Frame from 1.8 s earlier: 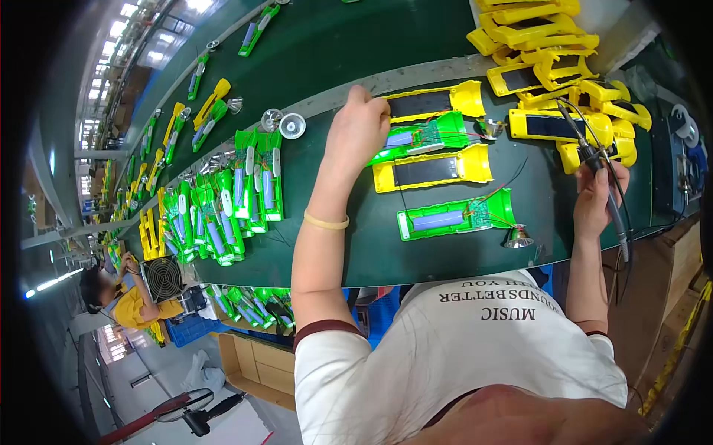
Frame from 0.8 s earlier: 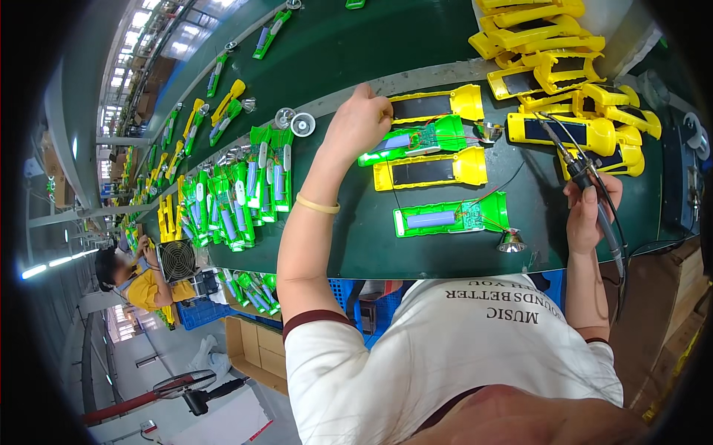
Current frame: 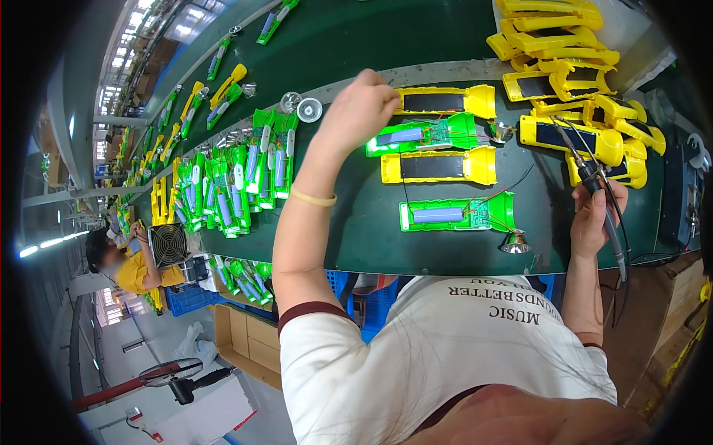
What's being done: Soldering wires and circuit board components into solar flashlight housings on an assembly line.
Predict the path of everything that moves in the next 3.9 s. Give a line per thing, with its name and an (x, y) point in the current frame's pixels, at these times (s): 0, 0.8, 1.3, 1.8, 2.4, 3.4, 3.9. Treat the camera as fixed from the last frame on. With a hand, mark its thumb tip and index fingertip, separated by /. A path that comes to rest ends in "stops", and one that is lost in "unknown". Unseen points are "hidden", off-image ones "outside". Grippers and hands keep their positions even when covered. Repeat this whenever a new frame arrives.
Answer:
soldering iron: (593, 181) (594, 181) (597, 184) (571, 192) (527, 215) (510, 212) (519, 214)
yellow solar panel cover: (441, 102) (400, 18) (327, 35) stops
green flashlight body with circuit board: (426, 135) (398, 37) (335, 57) stops
yellow solar panel cover: (438, 167) (438, 167) (457, 176) (452, 163) stops
green flashlight body with circuit board: (458, 214) (458, 214) (460, 213) (430, 187) stops
left hand: (395, 105)/(393, 100) (384, 52)/(384, 26) (399, 210)/(410, 177) (423, 195)/(425, 168) (422, 189)/(423, 183) stops
right hand: (599, 192)/(603, 181) (600, 188)/(602, 179) (604, 196)/(605, 181) (574, 193)/(569, 177) (514, 213)/(528, 204) (496, 211)/(512, 204) (508, 210)/(523, 203)

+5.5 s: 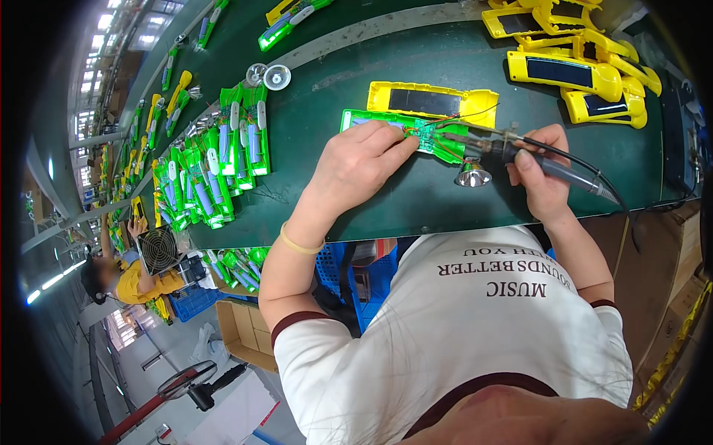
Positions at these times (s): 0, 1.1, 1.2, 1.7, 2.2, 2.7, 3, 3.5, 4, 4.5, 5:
soldering iron: (524, 157) (565, 144) (567, 144) (558, 156) (538, 158) (539, 133) (529, 126) (538, 127) (536, 135) (499, 142) (499, 139)
yellow solar panel cover: (431, 103) (431, 103) (431, 103) (431, 103) (431, 103) (444, 115) (457, 130) (464, 128) (454, 128) (435, 117) (442, 117)
green flashlight body with circuit board: (407, 133) (412, 137) (422, 153) stops
left hand: (394, 152)/(412, 141) (428, 129)/(430, 115) (427, 116)/(428, 112) (441, 129)/(445, 122) (442, 134)/(446, 127) (439, 132)/(439, 128) (445, 142)/(448, 135) (416, 140)/(416, 131) (397, 137)/(397, 131) (400, 122)/(402, 116) (403, 112)/(407, 109)
right hand: (518, 156)/(527, 147) (560, 136)/(568, 134) (559, 135)/(568, 132) (550, 149)/(559, 144) (522, 156)/(539, 152) (521, 132)/(534, 119) (515, 122)/(516, 114) (519, 121)/(520, 116) (520, 133)/(532, 120) (481, 141)/(498, 135) (482, 137)/(500, 131)

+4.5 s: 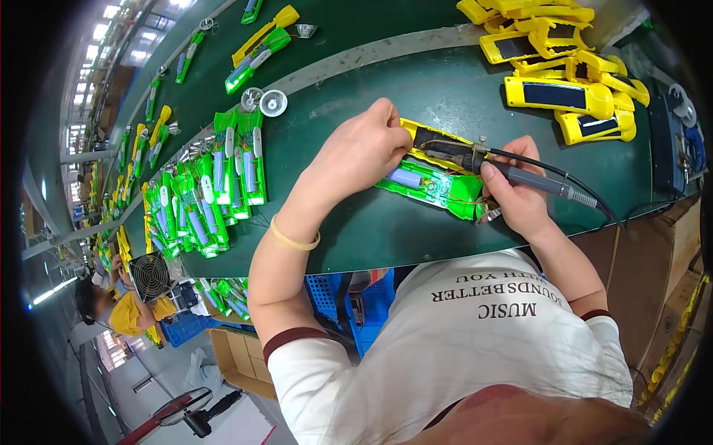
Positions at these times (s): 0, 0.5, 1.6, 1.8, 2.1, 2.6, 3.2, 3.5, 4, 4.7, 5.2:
soldering iron: (499, 169) (498, 166) (571, 167) (634, 145) (638, 142) (588, 142) (589, 170) (570, 165) (567, 156) (566, 169) (562, 172)
yellow solar panel cover: (437, 146) (442, 145) (462, 154) (460, 154) (456, 154) (457, 155) (458, 152) (454, 155) (439, 150) outside outside
green flashlight body with circuit board: (427, 185) (427, 185) (427, 185) (427, 185) (427, 185) (427, 185) (427, 185) (427, 185) (434, 173) (331, 8) (331, 8)
yellow solar panel cover: (558, 96) (558, 96) (558, 96) (558, 96) (554, 95) (492, 104) (487, 128) (488, 126) (494, 113) (495, 101) (504, 112)
green flashlight body with circuit board: outside outside outside outside outside outside outside outside outside outside (428, 135)
left hand: (401, 152)/(403, 145) (404, 141)/(407, 137) (405, 140)/(409, 135) (401, 140)/(406, 136) (401, 140)/(403, 135) (399, 142)/(402, 138) (401, 139)/(403, 134) (404, 121)/(408, 110) (382, 175)/(384, 141) outside (380, 145)/(396, 100)
right hand: (482, 169)/(498, 162) (483, 165)/(499, 158) (580, 162)/(581, 152) (651, 167)/(642, 144) (660, 163)/(650, 135) (584, 138)/(578, 116) (609, 200)/(592, 158) (591, 185)/(569, 152) (596, 179)/(572, 149) (589, 188)/(569, 162) (568, 177)/(552, 160)

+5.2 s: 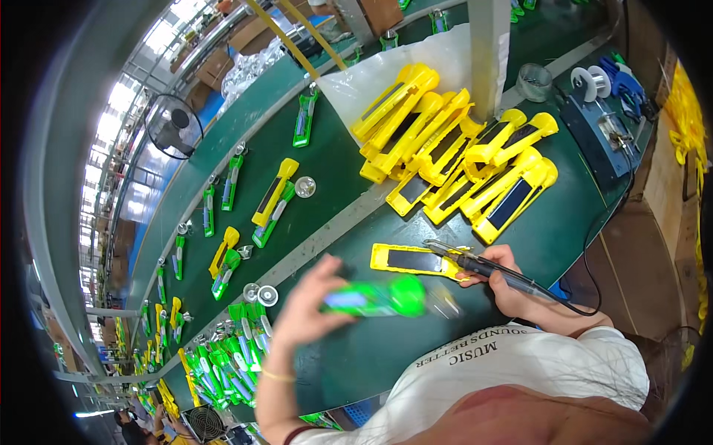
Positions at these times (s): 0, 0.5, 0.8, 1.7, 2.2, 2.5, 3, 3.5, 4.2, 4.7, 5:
soldering iron: (490, 269) (497, 252) (503, 257) (486, 292) (484, 291) (499, 288) (472, 280) (485, 295) (479, 299) (501, 256) (485, 257)
yellow solar panel cover: (417, 260) (394, 286) stops
green flashlight body with circuit board: (373, 299) (408, 315) (402, 302) (403, 305) (403, 304) (409, 303) (370, 314) (397, 307) (399, 306) (402, 302) (395, 314)
left hand: (347, 314)/(344, 281) (355, 342)/(343, 311) (381, 321)/(369, 293) (399, 314)/(398, 308) (399, 314)/(399, 308) (394, 314)/(391, 312) (364, 329)/(352, 332) (392, 325)/(398, 316) (392, 325)/(403, 313) (400, 320)/(402, 306) (431, 295)/(424, 285)
right hand: (492, 274)/(481, 261) (501, 255)/(485, 245) (501, 253)/(507, 242) (474, 295)/(487, 281) (472, 293)/(481, 281) (468, 293)/(478, 279) (445, 297)/(449, 278) (475, 299)/(484, 285) (468, 305)/(479, 291) (508, 256)/(501, 243) (510, 253)/(489, 239)

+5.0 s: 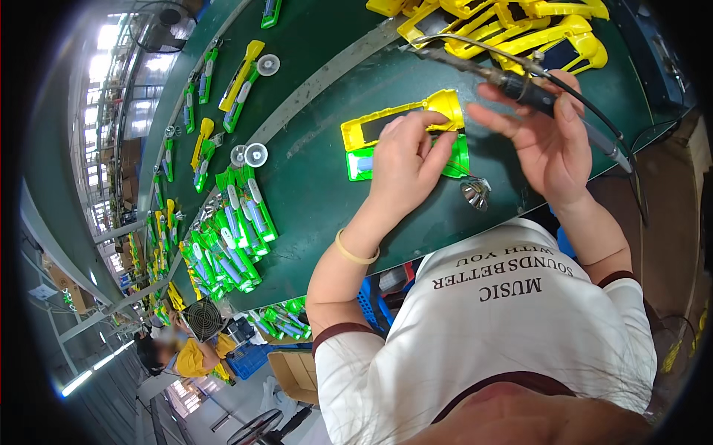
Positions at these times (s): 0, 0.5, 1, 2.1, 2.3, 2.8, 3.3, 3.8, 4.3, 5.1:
soldering iron: (535, 97) (532, 113) (509, 130) (499, 100) (513, 87) (473, 125) (455, 137) (507, 129) (552, 100) (621, 79)
yellow solar panel cover: (399, 121) (399, 121) (399, 121) (419, 140) (416, 136) (404, 137) (397, 139) (420, 135) (414, 139) (410, 146)
left hand: (453, 148)/(445, 134) (414, 136)/(413, 131) (415, 139)/(415, 135) (403, 151)/(397, 147) (376, 158)/(372, 148) (363, 145)/(363, 141) (367, 148)/(369, 142) (368, 146)/(369, 139) (360, 150)/(362, 144) (353, 137)/(356, 126)
right hand: (568, 100)/(542, 74) (530, 106)/(536, 101) (496, 131)/(511, 119) (485, 96)/(487, 85) (506, 82)/(506, 72) (458, 122)/(472, 115) (437, 143)/(454, 130) (495, 126)/(504, 116) (547, 98)/(554, 76) (634, 88)/(615, 53)

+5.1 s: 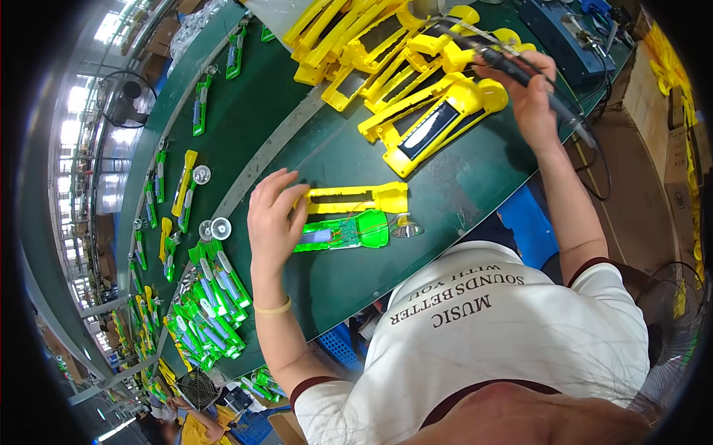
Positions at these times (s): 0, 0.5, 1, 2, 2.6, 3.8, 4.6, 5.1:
soldering iron: (524, 78) (513, 108) (452, 98) (457, 110) (437, 142) (390, 137) (455, 123) (439, 144)
yellow solar panel cover: (351, 199) (352, 205) (364, 228) (204, 132) stops
green flashlight body with circuit board: (340, 234) (340, 234) (347, 243) (209, 159) stops
yellow solar panel cover: (432, 127) (429, 134) (361, 146) (365, 151) (346, 191) (326, 198) (321, 187) (317, 186)
green flashlight body with circuit board: (235, 52) (235, 52) (235, 52) (235, 52) (173, 141) (359, 236) (359, 236) (361, 213)
left hand: (300, 200)/(301, 190) (292, 209)/(292, 187) (342, 262)/(336, 236) (191, 132)/(176, 124) (201, 192)/(186, 174) (300, 212)/(290, 177) (353, 266)/(311, 210) (365, 238)/(328, 188)
right hand: (536, 80)/(515, 55) (526, 123)/(513, 90) (473, 83)/(440, 76) (486, 108)/(459, 93) (445, 147)/(426, 133) (394, 119)/(376, 122) (489, 123)/(458, 105) (454, 150)/(447, 128)

